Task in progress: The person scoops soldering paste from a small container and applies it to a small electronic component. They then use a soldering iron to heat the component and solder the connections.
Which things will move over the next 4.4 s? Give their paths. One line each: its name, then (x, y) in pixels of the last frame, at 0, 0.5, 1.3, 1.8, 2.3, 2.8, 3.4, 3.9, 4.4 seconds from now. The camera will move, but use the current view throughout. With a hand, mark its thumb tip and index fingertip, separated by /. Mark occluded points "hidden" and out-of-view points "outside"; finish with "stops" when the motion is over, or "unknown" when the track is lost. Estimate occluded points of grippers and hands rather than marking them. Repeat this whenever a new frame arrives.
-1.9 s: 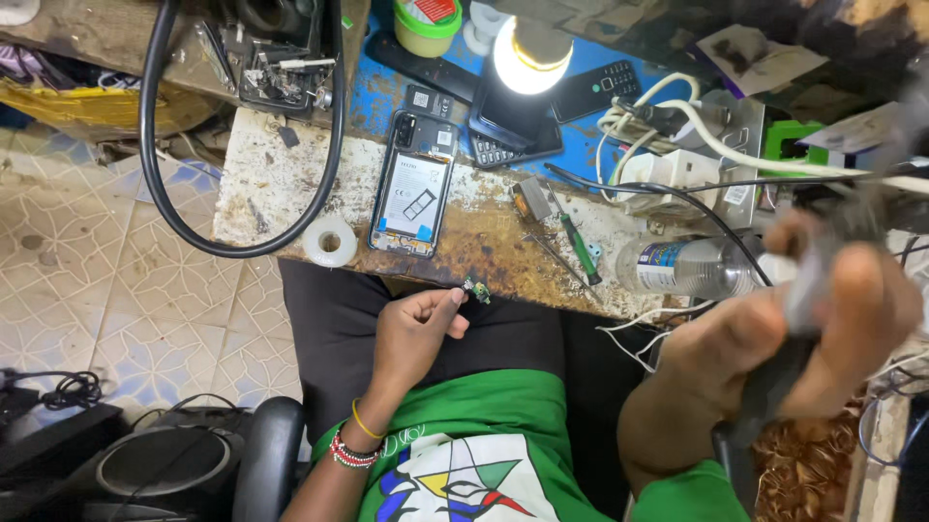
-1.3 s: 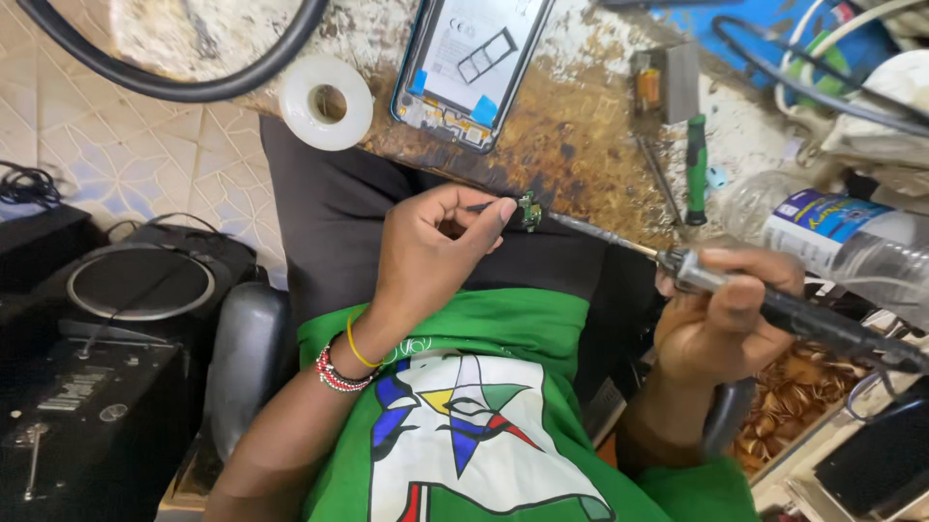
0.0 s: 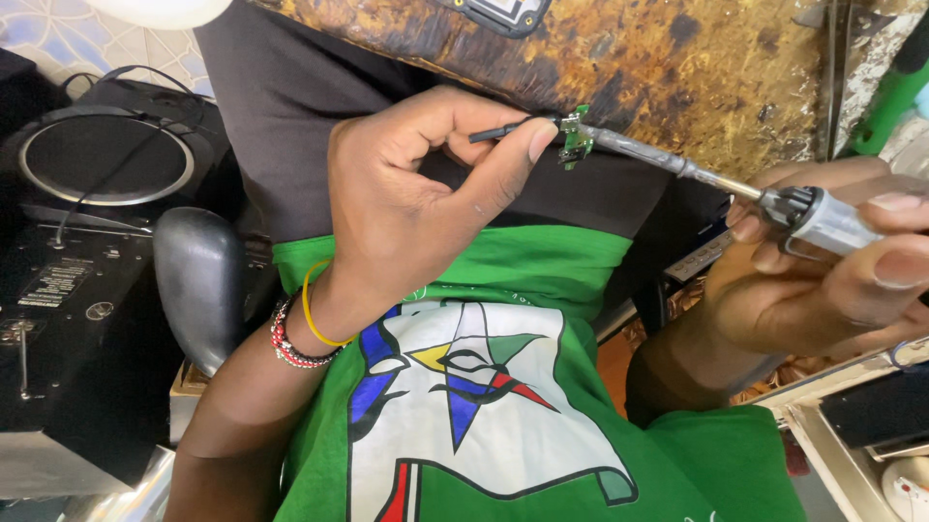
right hand: (881, 255)/(858, 218) (886, 264)/(856, 224) (888, 262)/(856, 224) (879, 269)/(850, 228) stops

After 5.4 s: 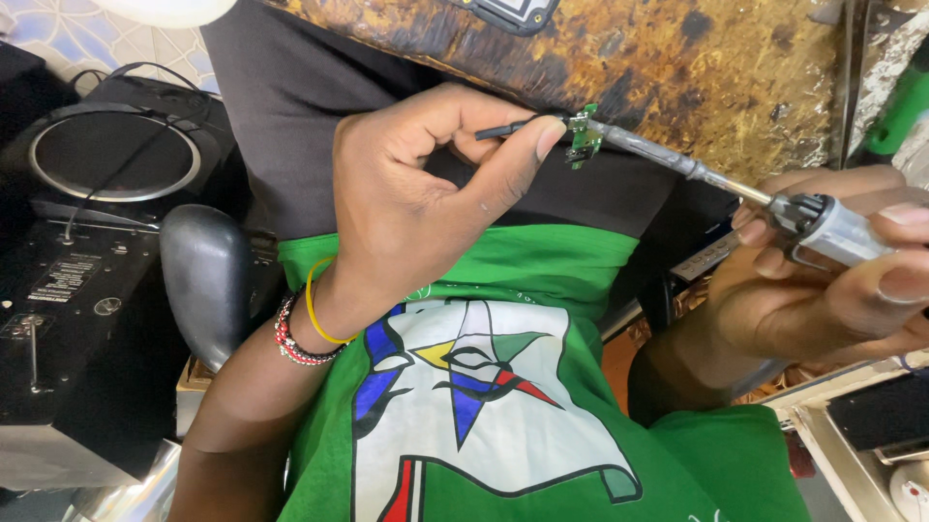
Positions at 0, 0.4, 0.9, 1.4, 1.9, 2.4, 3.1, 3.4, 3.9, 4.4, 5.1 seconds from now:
soldering iron with grey and black handle: (817, 228) (820, 226) (821, 226) (819, 226) (819, 227) (825, 237) (814, 229) (815, 230) (833, 242) (811, 234) (812, 227)
right hand: (896, 269)/(870, 218) (900, 271)/(872, 213) (902, 271)/(876, 214) (897, 274)/(875, 216) (901, 273)/(869, 213) (914, 284)/(873, 229) (889, 272)/(866, 218) (893, 274)/(872, 219) (903, 301)/(877, 242) (886, 279)/(869, 221) (889, 269)/(870, 211)

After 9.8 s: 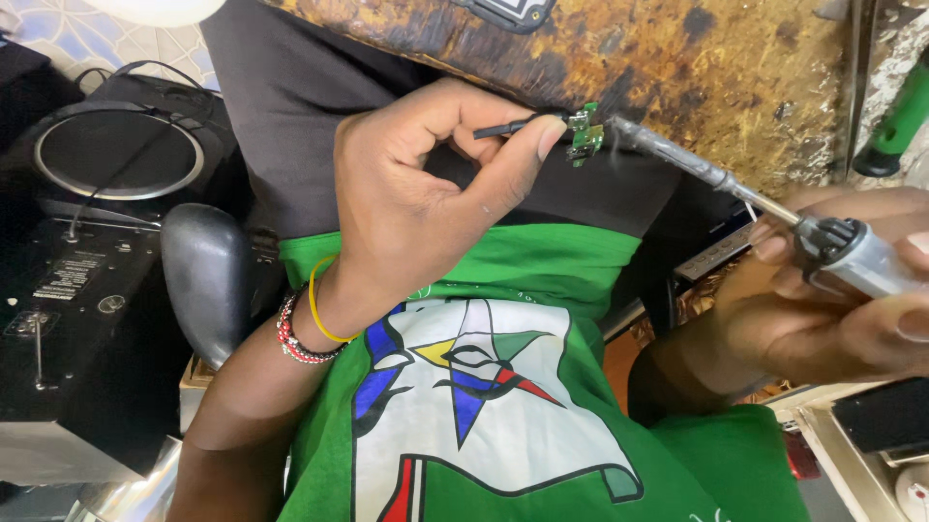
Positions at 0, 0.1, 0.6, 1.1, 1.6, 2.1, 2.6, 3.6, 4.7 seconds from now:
soldering iron with grey and black handle: (845, 252) (843, 257) (795, 259) (787, 247) stops
right hand: (913, 316)/(878, 251) (911, 340)/(849, 255) (846, 309)/(830, 257) (835, 292)/(822, 249) (845, 283)/(829, 240) (842, 285)/(834, 242) (842, 288)/(829, 244) (845, 286)/(827, 243) (849, 286)/(824, 243)

